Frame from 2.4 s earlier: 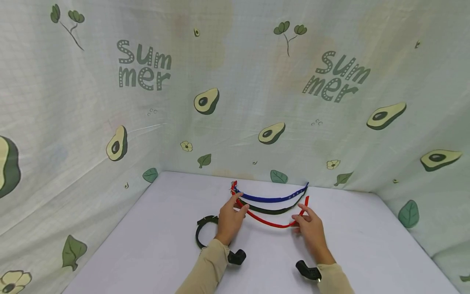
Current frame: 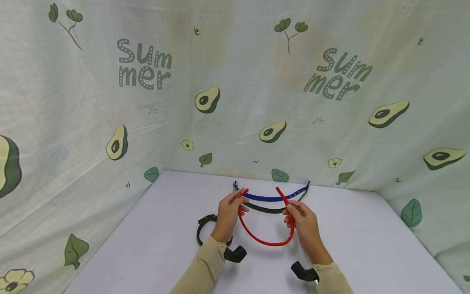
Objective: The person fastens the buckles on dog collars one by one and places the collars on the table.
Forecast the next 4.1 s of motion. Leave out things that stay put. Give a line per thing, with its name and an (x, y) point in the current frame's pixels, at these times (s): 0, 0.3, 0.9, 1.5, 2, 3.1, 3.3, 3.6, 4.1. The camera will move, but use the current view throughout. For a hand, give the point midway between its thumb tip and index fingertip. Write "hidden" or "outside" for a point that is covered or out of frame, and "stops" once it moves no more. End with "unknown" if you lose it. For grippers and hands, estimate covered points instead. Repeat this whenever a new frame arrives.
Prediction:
left hand: (244, 195) (245, 194) (248, 193) (252, 196) (255, 197) (259, 201) (259, 201) (259, 201) (266, 207)
right hand: (290, 206) (288, 206) (285, 204) (277, 208) (274, 210) stops

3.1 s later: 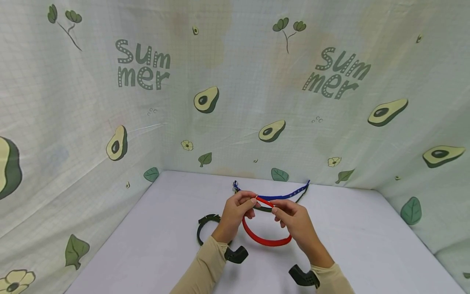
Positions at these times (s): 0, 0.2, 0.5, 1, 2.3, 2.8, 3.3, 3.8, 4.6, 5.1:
left hand: (258, 200) (258, 200) (259, 200) (266, 206) (266, 205) (271, 206) (267, 201) (264, 199) (262, 197) (268, 200)

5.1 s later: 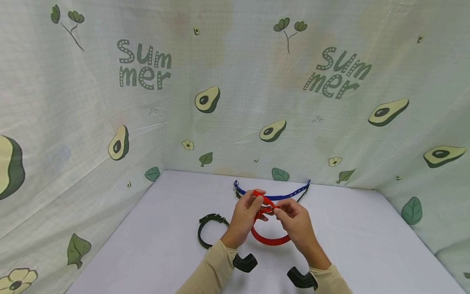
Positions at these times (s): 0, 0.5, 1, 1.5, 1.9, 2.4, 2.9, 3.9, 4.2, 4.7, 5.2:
red dog collar: (271, 242) (273, 246) (272, 250) (270, 247) (269, 246) (272, 252) (271, 249) (271, 254) stops
left hand: (269, 199) (279, 212) (282, 217) (281, 217) (280, 216) (279, 208) (275, 204) (277, 207) stops
right hand: (277, 210) (279, 208) (280, 204) (280, 206) (279, 206) (289, 196) (289, 197) (289, 206) (290, 209) (289, 213) (283, 211)

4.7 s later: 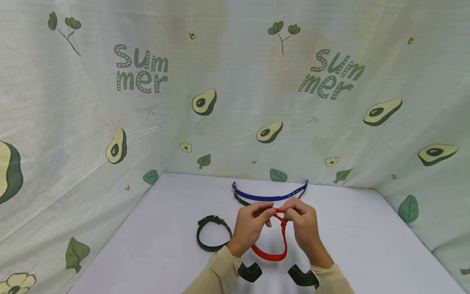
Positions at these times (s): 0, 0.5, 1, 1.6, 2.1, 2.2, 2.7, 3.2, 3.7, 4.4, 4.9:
red dog collar: (270, 257) (271, 255) (272, 255) (273, 252) (272, 248) (272, 247) (270, 243) stops
left hand: (277, 210) (275, 209) (272, 207) (268, 204) (260, 200) (259, 200) (255, 199) (262, 199) (275, 208) stops
right hand: (286, 213) (280, 211) (276, 208) (273, 208) (274, 208) (274, 208) (274, 208) (276, 208) (281, 205) stops

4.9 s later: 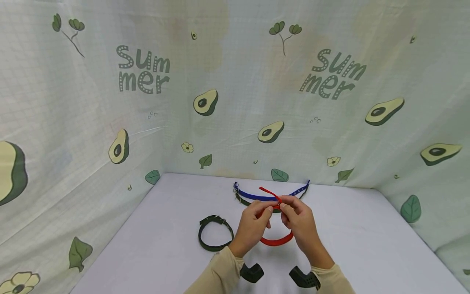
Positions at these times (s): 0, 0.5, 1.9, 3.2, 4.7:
red dog collar: (275, 243) (275, 243) (275, 247) (274, 253) (274, 254)

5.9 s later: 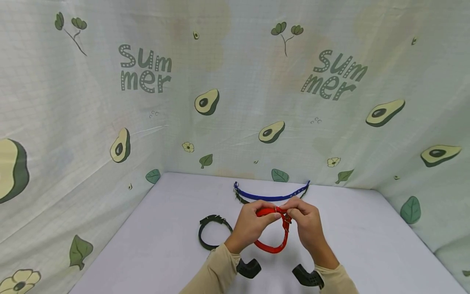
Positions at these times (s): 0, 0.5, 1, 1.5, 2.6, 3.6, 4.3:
red dog collar: (271, 249) (270, 247) (269, 244) (268, 245) (263, 260) (262, 253) (264, 254)
left hand: (282, 214) (282, 215) (279, 211) (276, 210) (265, 218) (252, 221) (253, 227)
right hand: (288, 210) (286, 211) (283, 208) (281, 209) (267, 222) (274, 226) (275, 233)

